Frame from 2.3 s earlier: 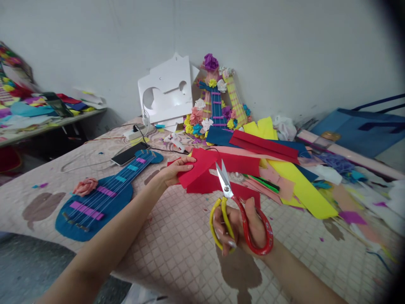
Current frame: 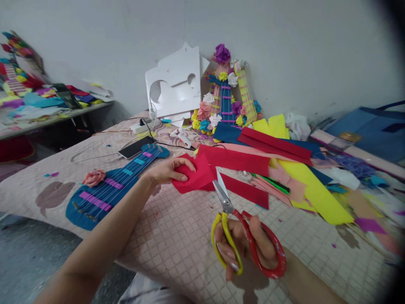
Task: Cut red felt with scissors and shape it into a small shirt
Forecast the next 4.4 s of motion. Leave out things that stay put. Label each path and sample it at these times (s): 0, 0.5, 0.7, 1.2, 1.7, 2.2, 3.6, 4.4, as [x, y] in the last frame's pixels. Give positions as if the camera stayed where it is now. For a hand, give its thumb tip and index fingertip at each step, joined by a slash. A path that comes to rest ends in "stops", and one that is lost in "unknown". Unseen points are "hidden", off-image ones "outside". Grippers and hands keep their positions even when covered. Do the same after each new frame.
right hand: [254, 215]/[224, 242] [251, 215]/[218, 239] [252, 214]/[221, 240] [252, 213]/[229, 239] [247, 212]/[222, 237] [251, 208]/[222, 238] [251, 205]/[225, 234] [249, 207]/[225, 234]

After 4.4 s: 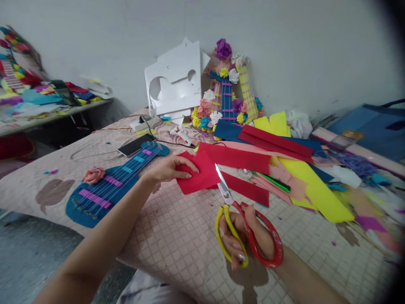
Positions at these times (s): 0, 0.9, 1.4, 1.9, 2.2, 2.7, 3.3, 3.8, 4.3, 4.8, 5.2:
red and yellow scissors: [237, 218] [238, 217] [239, 214] [238, 215] [239, 214] [239, 213] [242, 210] [256, 193] [263, 186] [271, 182] [274, 179]
small red felt piece: [197, 173] [200, 175] [205, 178] [204, 177] [207, 180] [206, 181] [206, 185] [186, 165] [181, 163] stops
long red felt strip: [237, 158] [237, 158] [237, 158] [237, 158] [237, 158] [237, 158] [237, 158] [237, 158] [237, 158] [240, 157] [245, 132]
left hand: [192, 178]/[196, 174] [194, 179]/[199, 175] [198, 183]/[203, 181] [198, 183]/[202, 180] [200, 186]/[205, 184] [199, 186]/[205, 183] [198, 189]/[204, 187] [193, 164]/[193, 163] [206, 158]/[206, 150] [240, 154]/[243, 150] [236, 126]/[234, 126]
right hand: [249, 204]/[224, 232] [250, 203]/[226, 232] [252, 201]/[226, 229] [249, 202]/[228, 229] [251, 201]/[225, 229] [249, 201]/[229, 228] [254, 197]/[234, 221] [271, 184]/[246, 203] [272, 176]/[253, 192] [276, 175]/[258, 188] [274, 174]/[261, 186]

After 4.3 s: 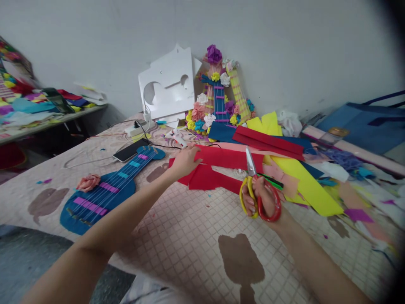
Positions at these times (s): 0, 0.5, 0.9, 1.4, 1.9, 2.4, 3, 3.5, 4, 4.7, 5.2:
red and yellow scissors: [256, 185] [263, 180] [266, 178] [247, 184] [249, 187] stops
long red felt strip: [228, 158] [232, 158] [234, 134] [209, 166] [204, 195] [202, 194] [200, 193] [196, 197] [196, 183] stops
left hand: [201, 160]/[200, 152] [234, 155]/[238, 151] [228, 128]/[227, 128] [203, 157]/[204, 158] [203, 163]/[203, 164] [201, 167]/[203, 166] [202, 171]/[205, 158] [185, 215]/[198, 200] [189, 202]/[186, 204] [190, 191]/[191, 177] [193, 192]/[191, 177]
right hand: [263, 175]/[247, 191] [267, 174]/[251, 188] [266, 173]/[255, 185] [248, 187]/[252, 181] [222, 199]/[222, 182] [224, 203]/[209, 196] [219, 215]/[209, 210] [212, 222]/[204, 223] [212, 208]/[214, 190] [212, 194]/[213, 179] [212, 192]/[211, 181]

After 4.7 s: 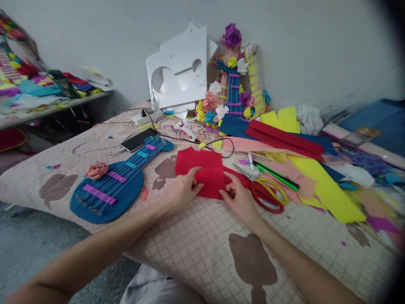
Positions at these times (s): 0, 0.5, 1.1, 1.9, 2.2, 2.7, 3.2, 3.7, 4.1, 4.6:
left hand: [199, 185]/[200, 171] [203, 186]/[201, 171] [200, 189]/[201, 175] [200, 189]/[200, 175] [200, 189]/[200, 174] [199, 188]/[200, 172] [201, 199]/[210, 196] [186, 203]/[196, 197] [179, 192]/[187, 188] [184, 163]/[183, 159]
right hand: [223, 190]/[224, 174] [222, 188]/[221, 177] [222, 189]/[221, 178] [222, 190]/[220, 179] [221, 190]/[220, 179] [222, 190]/[220, 178] [223, 193]/[219, 182] [220, 218]/[215, 197] [217, 199]/[209, 193] [228, 202]/[221, 197]

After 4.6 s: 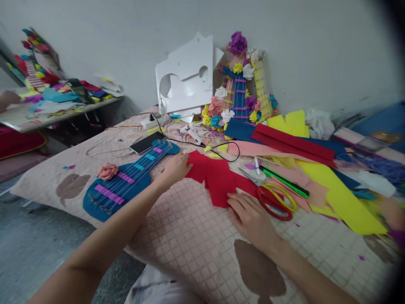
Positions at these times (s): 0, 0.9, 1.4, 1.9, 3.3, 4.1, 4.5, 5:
left hand: [190, 166]/[188, 162] [182, 156]/[183, 158] [184, 158]/[183, 156] [189, 163]/[187, 160] [215, 195]/[220, 192] [213, 196]/[214, 179] [212, 199]/[213, 193] [212, 199]/[214, 196]
right hand: [234, 207]/[226, 201] [230, 209]/[223, 201] [231, 209]/[223, 201] [231, 210]/[222, 201] [243, 194]/[237, 189] [240, 200]/[237, 195] [240, 200]/[235, 193] [239, 201]/[236, 189]

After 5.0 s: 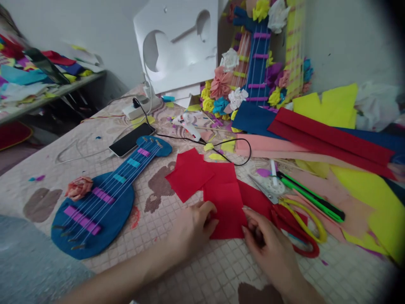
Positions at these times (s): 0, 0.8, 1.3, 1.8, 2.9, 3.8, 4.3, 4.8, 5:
small red felt piece: [189, 175] [189, 175] [186, 175] [182, 201] stops
left hand: [212, 223]/[215, 218] [214, 219]/[218, 219] [177, 175]/[180, 166] [214, 200]/[212, 190] [211, 222]/[209, 204] [210, 228]/[214, 213] [210, 228]/[213, 215] [212, 233]/[231, 225] [218, 240]/[234, 234]
right hand: [248, 228]/[244, 211] [250, 231]/[245, 213] [252, 230]/[246, 218] [248, 221]/[248, 204] [242, 222]/[243, 200] [244, 223]/[242, 203] stops

